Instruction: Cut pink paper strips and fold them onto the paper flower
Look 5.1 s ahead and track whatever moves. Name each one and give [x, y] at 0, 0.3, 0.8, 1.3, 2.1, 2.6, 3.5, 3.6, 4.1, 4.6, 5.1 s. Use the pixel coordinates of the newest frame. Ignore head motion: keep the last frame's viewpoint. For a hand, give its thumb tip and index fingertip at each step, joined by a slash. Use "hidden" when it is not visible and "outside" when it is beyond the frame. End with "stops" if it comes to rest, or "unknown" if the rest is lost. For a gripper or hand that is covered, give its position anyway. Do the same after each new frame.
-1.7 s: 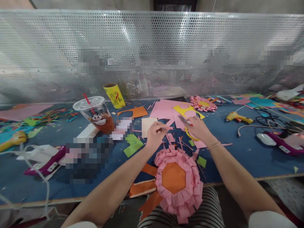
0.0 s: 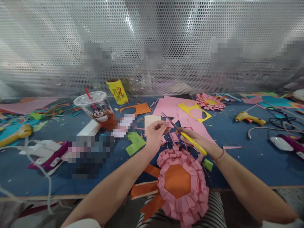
red and yellow scissors: [184, 135] [184, 135] [183, 133] [191, 126] [195, 126] stops
small pink paper strip: [169, 124] [169, 124] [169, 125] [171, 127] [175, 129] stops
left hand: [169, 123]/[167, 124] [169, 123]/[167, 124] [169, 123]/[167, 124] [172, 127]/[171, 125] [177, 132]/[171, 125] [176, 131]/[172, 127] [174, 129]/[171, 126] [174, 129]/[172, 126] [178, 131]/[176, 131] [175, 134]/[176, 135] [176, 130]/[174, 131]
right hand: [180, 139]/[175, 134] [180, 139]/[175, 135] [177, 137]/[179, 139] [193, 127]/[193, 126] [180, 133]/[174, 130] [182, 132]/[175, 132] [179, 130]/[178, 129] [177, 130]/[178, 130] [179, 131]/[179, 131] [179, 131]/[177, 132] [179, 136]/[175, 130]

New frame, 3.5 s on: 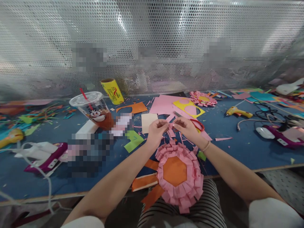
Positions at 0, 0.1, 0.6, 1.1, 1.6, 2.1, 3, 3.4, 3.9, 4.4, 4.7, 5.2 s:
left hand: [170, 124]/[167, 122] [170, 125]/[168, 122] [173, 127]/[172, 127] [171, 129]/[172, 130] [172, 125]/[170, 127] [173, 126]/[171, 126] [175, 127]/[172, 128] [174, 127]/[173, 129] [173, 130]/[175, 130] [174, 128]/[174, 130] [173, 126]/[173, 128] [173, 127]/[172, 131]

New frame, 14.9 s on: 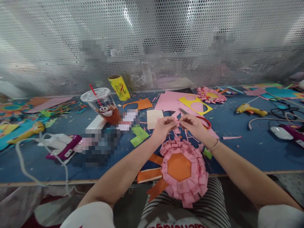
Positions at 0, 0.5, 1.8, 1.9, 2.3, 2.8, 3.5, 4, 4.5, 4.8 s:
small pink paper strip: [178, 122] [179, 123] [175, 122] [174, 122] [173, 118] [177, 119] [177, 119] [173, 118] [176, 120] [175, 119]
right hand: [181, 123]/[180, 123] [183, 125]/[180, 125] [183, 128]/[174, 124] [184, 128]/[175, 123] [185, 123]/[178, 116] [179, 120]/[181, 126] [181, 117]/[181, 124] [174, 118]/[176, 123] [178, 119]/[180, 123] [177, 119]/[178, 124]

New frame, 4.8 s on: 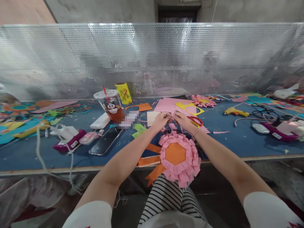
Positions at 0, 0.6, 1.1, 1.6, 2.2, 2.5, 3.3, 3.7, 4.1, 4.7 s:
right hand: [173, 116]/[175, 120] [175, 116]/[172, 116] [174, 114]/[173, 115] [174, 115]/[174, 115] [173, 119]/[170, 118] [172, 120]/[170, 118] [173, 116]/[172, 117] [173, 114]/[172, 115] [174, 116]/[173, 117] [173, 114]/[176, 111]

